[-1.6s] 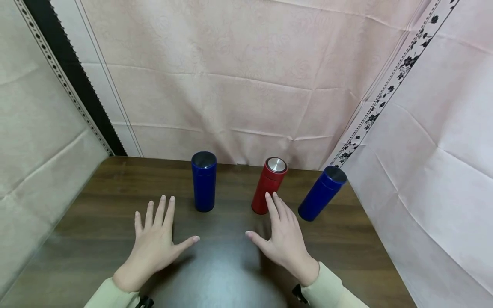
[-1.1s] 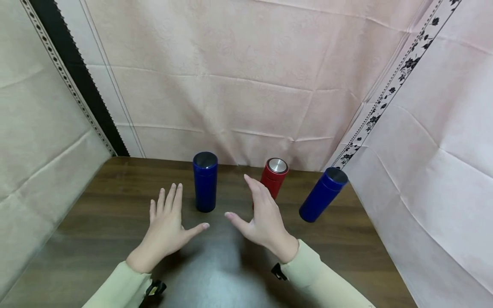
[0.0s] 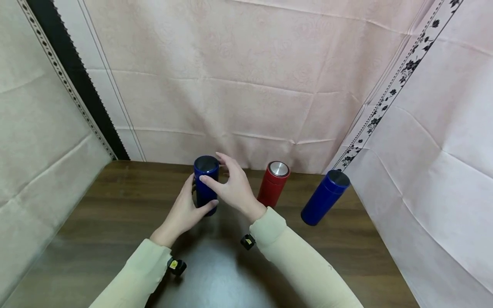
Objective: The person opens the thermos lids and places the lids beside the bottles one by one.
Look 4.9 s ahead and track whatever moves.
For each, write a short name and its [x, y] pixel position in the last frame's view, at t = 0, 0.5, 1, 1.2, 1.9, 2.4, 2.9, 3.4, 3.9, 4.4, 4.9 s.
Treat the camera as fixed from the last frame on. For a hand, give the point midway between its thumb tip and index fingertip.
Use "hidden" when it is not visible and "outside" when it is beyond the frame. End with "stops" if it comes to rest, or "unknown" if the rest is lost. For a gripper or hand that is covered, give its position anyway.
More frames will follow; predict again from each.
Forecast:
blue thermos bottle: [206, 191] [207, 191] [208, 194] [209, 196] [213, 199] [212, 209] [196, 205] [210, 217] [211, 223] [211, 231] [205, 216]
blue thermos lid with black top: [206, 165] [207, 166] [210, 170] [213, 175] [226, 180] [232, 186] [233, 193] [239, 201] [242, 205] [241, 212] [241, 205]
left hand: [205, 185] [205, 184] [207, 189] [209, 192] [215, 198] [219, 206] [210, 202] [218, 215] [221, 222] [225, 232] [217, 215]
right hand: [207, 165] [204, 166] [207, 171] [210, 176] [223, 181] [230, 187] [229, 190] [229, 199] [230, 205] [227, 214] [228, 203]

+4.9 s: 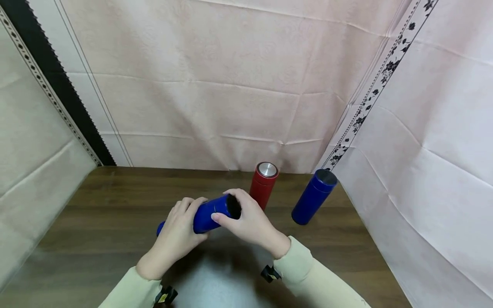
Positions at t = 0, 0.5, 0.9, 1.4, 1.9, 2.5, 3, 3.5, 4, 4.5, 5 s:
right hand: [217, 205] [218, 208] [219, 209] [217, 215] [217, 208] [220, 206] [219, 209] [218, 214] [223, 206] [225, 206] [225, 212]

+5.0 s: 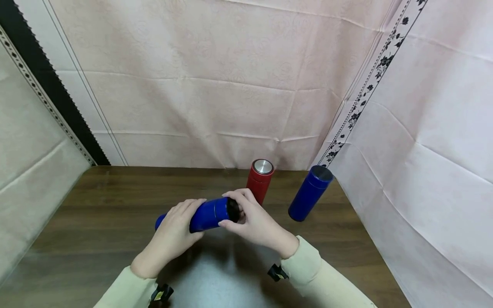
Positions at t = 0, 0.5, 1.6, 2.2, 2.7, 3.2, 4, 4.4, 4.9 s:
blue thermos lid with black top: [228, 210] [227, 209] [228, 211] [229, 211] [232, 212] [229, 213] [232, 214] [231, 215] [232, 219]
right hand: [220, 210] [221, 208] [220, 209] [221, 207] [223, 208] [221, 212] [223, 214] [221, 214] [221, 223]

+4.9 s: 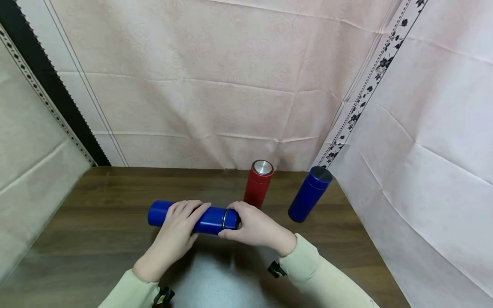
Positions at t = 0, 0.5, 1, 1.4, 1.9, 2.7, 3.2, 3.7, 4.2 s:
blue thermos bottle: [187, 217] [181, 220] [180, 210] [178, 186] [177, 179] [171, 176] stops
blue thermos lid with black top: [232, 220] [230, 219] [227, 217] [216, 211] [204, 209] [200, 210] [201, 212] stops
left hand: [204, 219] [196, 218] [185, 208] [182, 184] [178, 173] [169, 170] [169, 170] [168, 171] [168, 179]
right hand: [221, 223] [222, 221] [218, 217] [209, 210] [200, 206] [196, 210] [198, 214] [198, 213] [214, 213]

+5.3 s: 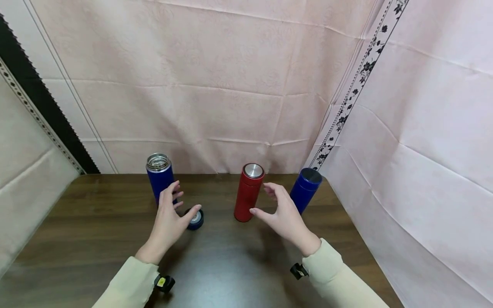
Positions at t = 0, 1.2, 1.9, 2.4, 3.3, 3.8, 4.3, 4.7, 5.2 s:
red thermos bottle: [247, 196] [248, 196] [248, 197] [247, 199] [246, 201] [234, 204] [212, 205] [210, 206] [215, 211]
red thermos lid with silver top: [253, 173] [253, 173] [253, 173] [253, 175] [257, 183] [256, 182] [247, 189] [249, 195] [250, 197]
left hand: [188, 194] [243, 193] [249, 194] [249, 197] [246, 202] [236, 204] [221, 205] [220, 206] [220, 210]
right hand: [256, 197] [257, 176] [250, 174] [250, 177] [254, 184] [253, 182] [245, 190] [242, 192] [240, 196]

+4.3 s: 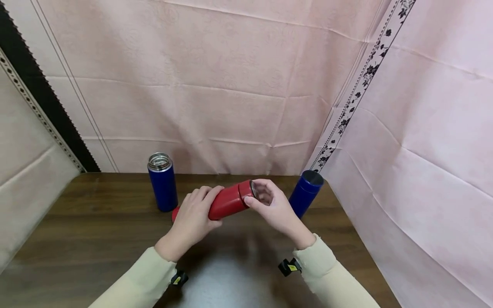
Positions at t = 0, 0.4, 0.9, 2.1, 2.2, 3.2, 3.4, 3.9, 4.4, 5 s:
red thermos bottle: [213, 205] [211, 207] [215, 212] [216, 216] [215, 216] [205, 213] [204, 213] [206, 213] [204, 216] [203, 216]
red thermos lid with silver top: [248, 190] [251, 196] [251, 198] [254, 202] [253, 202] [246, 204] [245, 204] [248, 206] [244, 209] [244, 210]
left hand: [222, 206] [221, 207] [221, 211] [224, 215] [224, 215] [214, 213] stops
right hand: [247, 192] [243, 193] [241, 197] [242, 201] [242, 201] [238, 201] [239, 201] [239, 205] stops

